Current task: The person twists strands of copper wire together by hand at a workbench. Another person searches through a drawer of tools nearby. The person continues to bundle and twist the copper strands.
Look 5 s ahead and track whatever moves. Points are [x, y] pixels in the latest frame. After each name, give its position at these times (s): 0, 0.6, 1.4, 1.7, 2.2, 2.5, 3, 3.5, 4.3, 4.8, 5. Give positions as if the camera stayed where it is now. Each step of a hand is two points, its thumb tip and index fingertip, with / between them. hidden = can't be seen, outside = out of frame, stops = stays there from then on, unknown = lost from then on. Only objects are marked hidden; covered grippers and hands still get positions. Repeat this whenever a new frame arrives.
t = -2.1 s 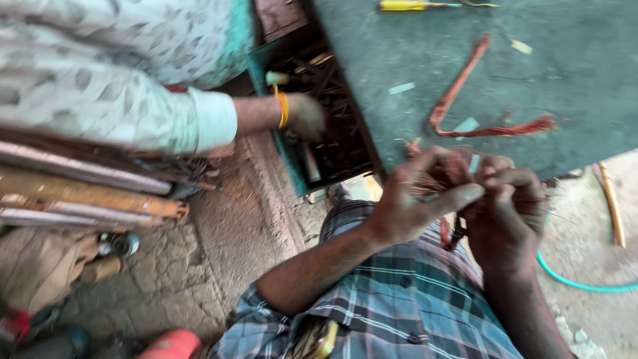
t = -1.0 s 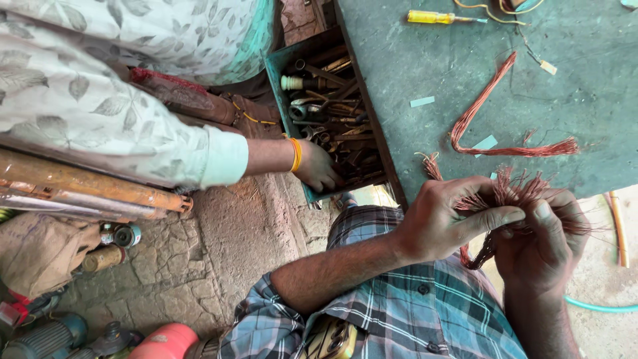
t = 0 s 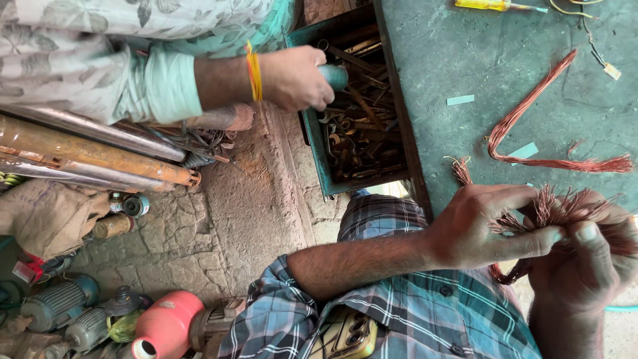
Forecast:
frayed copper wire bundle: [546, 217] [545, 215] [536, 223] [498, 219] [491, 207] [520, 207] [556, 217] [563, 218] [507, 179] [480, 172] [481, 170]
left hand: [558, 252]/[543, 214] [556, 246]/[540, 204] [538, 250]/[531, 208] [502, 217]/[501, 213] [496, 210]/[500, 205] [523, 213]/[526, 207] [566, 225]/[567, 214] [570, 226]/[573, 217] [506, 180]/[511, 178] [478, 169]/[480, 168] [477, 171]/[479, 170]
right hand: [583, 228]/[575, 229] [581, 234]/[571, 235] [572, 243]/[560, 243] [549, 227]/[537, 229] [517, 224]/[519, 212] [547, 227]/[545, 215] [600, 234]/[584, 214] [584, 221]/[584, 216] [555, 198]/[553, 189] [530, 186]/[526, 175] [520, 183]/[530, 159]

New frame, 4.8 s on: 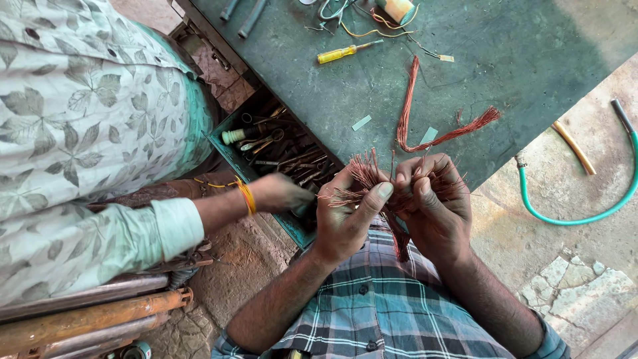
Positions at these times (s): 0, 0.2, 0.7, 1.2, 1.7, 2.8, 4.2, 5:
frayed copper wire bundle: [387, 187] [386, 186] [388, 193] [384, 204] [388, 196] [383, 205] [384, 191] [385, 187]
left hand: [384, 187]/[388, 183] [383, 189]/[387, 185] [383, 187]/[390, 188] [369, 182]/[372, 180] [392, 199]/[376, 192] [381, 195]/[371, 193] [389, 196]/[379, 180] [392, 191]/[382, 181]
right hand: [426, 184]/[420, 176] [416, 186]/[417, 163] [411, 173]/[409, 171] [440, 172]/[427, 175] [422, 178]/[413, 172] [409, 191]/[405, 192] [397, 197]/[393, 177] [409, 183]/[407, 177]

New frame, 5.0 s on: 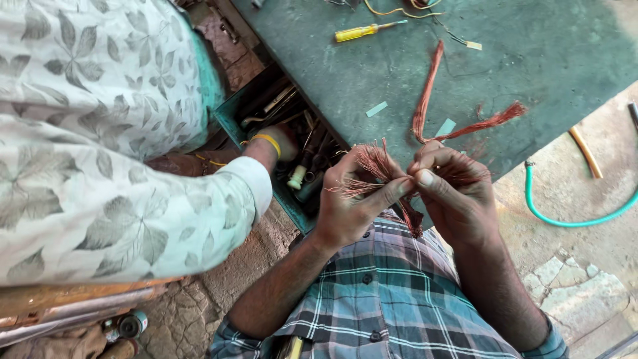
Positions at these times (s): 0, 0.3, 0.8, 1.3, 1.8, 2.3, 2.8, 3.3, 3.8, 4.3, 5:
frayed copper wire bundle: [399, 179] [402, 179] [408, 182] [412, 176] [399, 181] [389, 178] [382, 175] [384, 176] [387, 178] stops
left hand: [407, 184]/[397, 173] [403, 185]/[395, 168] [418, 192]/[416, 178] [415, 186]/[413, 183] [400, 179]/[406, 178] [390, 175]/[397, 177] [380, 168]/[386, 167] [384, 169]/[389, 170] [397, 183]/[392, 172] [398, 187]/[393, 179] [396, 186]/[394, 170]
right hand: [425, 176]/[422, 170] [448, 160]/[439, 157] [430, 174]/[431, 169] [442, 172]/[440, 170] [428, 183]/[426, 182] [414, 190]/[413, 186] [414, 190]/[412, 178] [417, 181]/[411, 179] [412, 176]/[407, 171] [417, 175]/[408, 160] [429, 174]/[413, 164]

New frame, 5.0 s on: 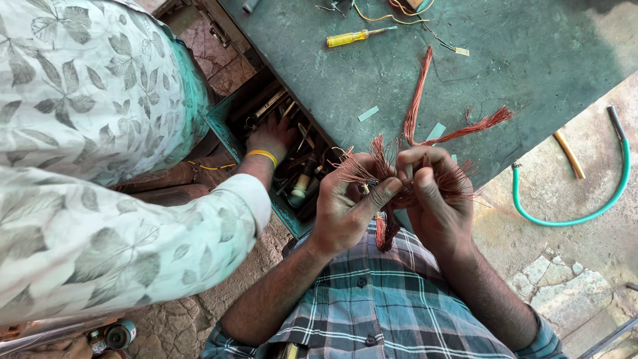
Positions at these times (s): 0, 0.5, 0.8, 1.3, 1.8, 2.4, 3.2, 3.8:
frayed copper wire bundle: [387, 177] [385, 178] [402, 174] [390, 174] [389, 177] [399, 173] [396, 179] [396, 186]
left hand: [394, 186]/[392, 171] [390, 184]/[386, 175] [408, 184]/[404, 172] [395, 184]/[396, 168] [392, 184]/[391, 167] [402, 190]/[403, 169] [403, 195]/[389, 169] [386, 180]/[383, 175]
right hand: [426, 175]/[410, 165] [409, 176]/[407, 170] [441, 171]/[435, 178] [431, 173]/[422, 162] [423, 183]/[410, 177] [443, 177]/[436, 185] [412, 182]/[410, 179] [423, 178]/[417, 168]

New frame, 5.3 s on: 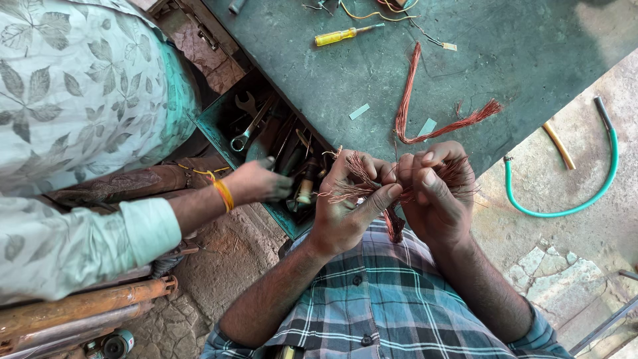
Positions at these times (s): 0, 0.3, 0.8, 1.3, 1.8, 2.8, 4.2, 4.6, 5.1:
left hand: [394, 190]/[374, 179] [386, 184]/[368, 173] [386, 186]/[365, 171] [368, 174]/[376, 155] [372, 172]/[385, 152] [379, 178]/[383, 175] [376, 178]/[381, 170] [391, 182]/[399, 151] [375, 172]/[384, 155]
right hand: [428, 175]/[430, 162] [438, 171]/[434, 165] [406, 194]/[403, 157] [428, 168]/[417, 161] [392, 182]/[393, 172] [398, 185]/[397, 180] [398, 188]/[397, 179] [403, 181]/[399, 172] [425, 171]/[421, 172]

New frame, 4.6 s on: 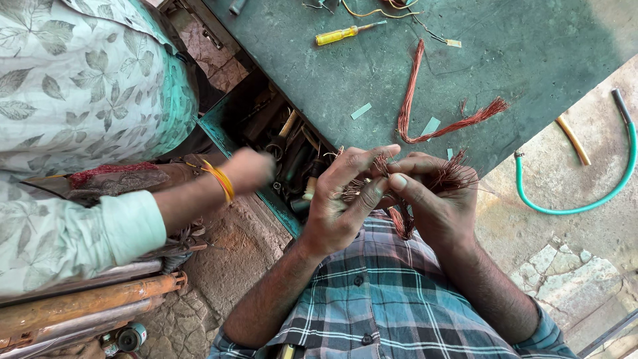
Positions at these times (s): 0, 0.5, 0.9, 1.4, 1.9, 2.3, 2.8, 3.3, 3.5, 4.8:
left hand: [386, 181]/[394, 150] [371, 171]/[380, 154] [364, 170]/[369, 155] [362, 166]/[362, 155] [357, 164]/[362, 155] [366, 167]/[370, 164] [362, 165]/[368, 161] [367, 165]/[373, 157] [367, 168]/[375, 161] [373, 168]/[380, 164]
right hand: [400, 180]/[396, 171] [422, 170]/[417, 170] [433, 156]/[421, 156] [394, 181]/[399, 157] [389, 192]/[389, 165] [397, 176]/[397, 169] [401, 178]/[394, 165] [420, 169]/[410, 180] [431, 156]/[426, 180] [397, 179]/[401, 175]

